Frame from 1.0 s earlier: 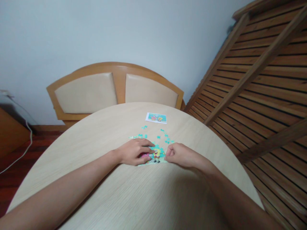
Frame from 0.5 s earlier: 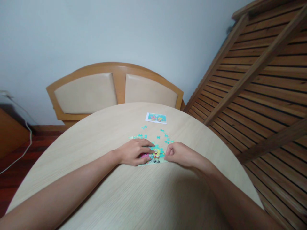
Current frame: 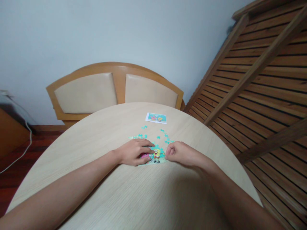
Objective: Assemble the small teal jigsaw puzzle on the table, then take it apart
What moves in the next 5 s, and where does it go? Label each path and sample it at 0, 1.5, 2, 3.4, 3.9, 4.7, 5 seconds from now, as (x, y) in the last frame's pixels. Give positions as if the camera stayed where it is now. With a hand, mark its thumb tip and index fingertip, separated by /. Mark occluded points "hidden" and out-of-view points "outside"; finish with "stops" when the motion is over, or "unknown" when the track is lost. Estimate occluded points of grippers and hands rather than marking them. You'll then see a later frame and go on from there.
left hand: (149, 159)/(156, 155) (149, 161)/(156, 155) (150, 166)/(159, 159) (144, 141)/(146, 141) (140, 138)/(143, 136) stops
right hand: (167, 159)/(167, 158) (168, 151)/(166, 152) (174, 142)/(173, 141) (162, 148)/(158, 140) (162, 147)/(158, 141) (168, 142)/(165, 136) (167, 142)/(164, 137)

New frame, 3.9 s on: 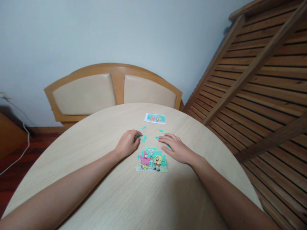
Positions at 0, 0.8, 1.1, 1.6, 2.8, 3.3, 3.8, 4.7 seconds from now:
partly assembled teal cartoon jigsaw puzzle: (152, 160) (152, 160) (152, 160) (156, 162) (159, 163) stops
small teal jigsaw piece: hidden hidden hidden hidden (169, 143) (169, 143) (170, 142) (153, 148)
left hand: (139, 139)/(142, 137) (139, 139)/(142, 136) (139, 139)/(143, 138) (139, 139)/(142, 135) (141, 138)/(142, 139) (150, 163)/(155, 162) (149, 163)/(155, 161) (151, 148)/(151, 149)
right hand: (161, 148)/(157, 141) (166, 142)/(164, 136) (166, 142)/(163, 137) (160, 161)/(155, 151) (173, 142)/(172, 140) (173, 143)/(171, 140) (170, 145)/(170, 142) (153, 159)/(153, 148)

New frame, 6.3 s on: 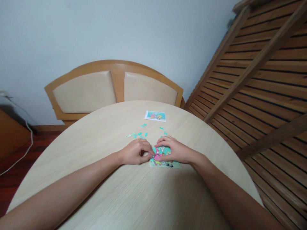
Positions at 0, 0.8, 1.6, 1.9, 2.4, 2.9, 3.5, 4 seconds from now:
partly assembled teal cartoon jigsaw puzzle: (164, 158) (164, 158) (168, 159) (173, 163) (172, 161) stops
left hand: (153, 157)/(155, 158) (153, 161)/(153, 160) (152, 167)/(157, 165) (154, 173)/(161, 170) (154, 175)/(163, 172) (154, 173)/(162, 169) (151, 159)/(155, 160) (140, 139)/(142, 139)
right hand: (157, 161)/(155, 150) (158, 161)/(155, 150) (174, 141)/(172, 138) (173, 138)/(169, 136) (172, 135)/(171, 136) (168, 138)/(167, 137) (164, 140)/(163, 139) (163, 144)/(162, 139)

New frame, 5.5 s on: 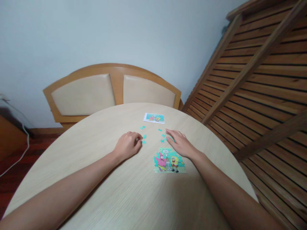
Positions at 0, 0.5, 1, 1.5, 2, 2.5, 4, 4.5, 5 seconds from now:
pale green jigsaw piece: hidden hidden (176, 138) (176, 138) (174, 136) (154, 154) (152, 164) (150, 154) (152, 153)
left hand: (140, 141)/(141, 140) (151, 171)/(161, 172) (148, 169)/(159, 171) (148, 169)/(160, 171) (151, 160)/(157, 161) (152, 154)/(154, 153) (150, 167)/(152, 169) (147, 154)/(149, 156) (150, 155)/(153, 153)
right hand: (167, 138)/(165, 131) (172, 136)/(170, 136) (176, 135)/(174, 135) (178, 136)/(178, 135) (172, 137)/(173, 136) (154, 154)/(158, 147) (160, 167)/(156, 155) (160, 168)/(155, 155) (161, 165)/(157, 152)

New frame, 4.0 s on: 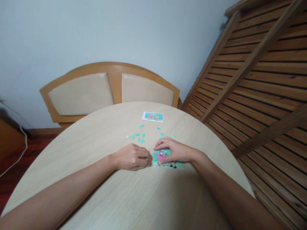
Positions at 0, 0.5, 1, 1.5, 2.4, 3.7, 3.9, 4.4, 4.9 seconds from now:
partly assembled teal cartoon jigsaw puzzle: (167, 158) (167, 158) (167, 158) (168, 158) (163, 158) (153, 148) stops
pale green jigsaw piece: (151, 162) (149, 152) (150, 151) (150, 156) (159, 145) (167, 155) (167, 154) (167, 154) (169, 157)
left hand: (148, 165)/(150, 167) (146, 153)/(148, 154) (148, 153)/(151, 151) (148, 156)/(151, 156) (154, 161)/(157, 154) (150, 164)/(155, 157) (151, 164)/(155, 157) (151, 165)/(155, 157) (137, 136)/(137, 137)
right hand: (159, 165)/(154, 153) (159, 166)/(153, 153) (160, 163)/(156, 151) (160, 162)/(156, 150) (158, 145)/(159, 147) (166, 154)/(167, 153) (165, 155)/(167, 154) (167, 155)/(168, 154) (167, 150)/(166, 149)

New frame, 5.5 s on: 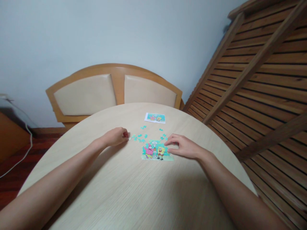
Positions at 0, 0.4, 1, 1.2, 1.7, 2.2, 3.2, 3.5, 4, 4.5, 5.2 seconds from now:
pale green and white jigsaw piece: (129, 138) (133, 140) (139, 158) (141, 158) (142, 158) (142, 158) (143, 161) (143, 161) (143, 161) (143, 161) hidden
left hand: (128, 139)/(127, 139) (132, 141)/(131, 142) (141, 155)/(140, 158) (142, 155)/(141, 157) (141, 155)/(141, 158) (140, 159)/(139, 155) (132, 139)/(133, 134) (133, 137)/(135, 136) (134, 138)/(135, 136) (144, 144)/(148, 140) (148, 164)/(158, 160)
right hand: (167, 151)/(164, 146) (159, 158)/(153, 148) (160, 161)/(154, 153) (160, 161)/(153, 153) (160, 161)/(154, 152) (160, 161)/(153, 152) (162, 163)/(155, 154) (161, 156)/(157, 151) (175, 135)/(171, 134) (168, 136)/(163, 130) (173, 140)/(170, 141)

